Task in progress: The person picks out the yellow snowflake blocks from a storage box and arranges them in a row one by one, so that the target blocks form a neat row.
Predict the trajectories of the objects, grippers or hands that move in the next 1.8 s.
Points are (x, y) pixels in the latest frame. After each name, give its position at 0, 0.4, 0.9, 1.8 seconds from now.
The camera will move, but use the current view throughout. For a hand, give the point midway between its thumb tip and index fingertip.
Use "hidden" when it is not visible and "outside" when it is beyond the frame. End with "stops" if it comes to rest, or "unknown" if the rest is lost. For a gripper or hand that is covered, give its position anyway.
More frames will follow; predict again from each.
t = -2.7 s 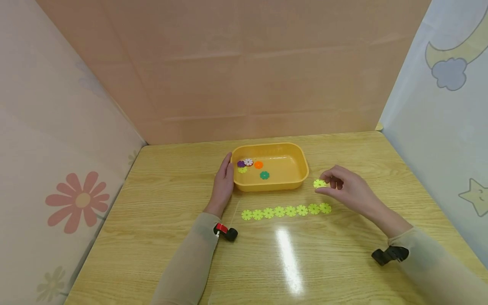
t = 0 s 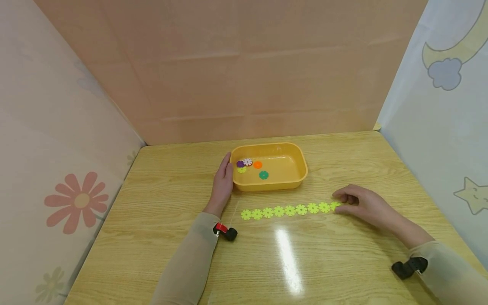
right hand: (341, 206) (330, 188) (300, 176) (258, 168)

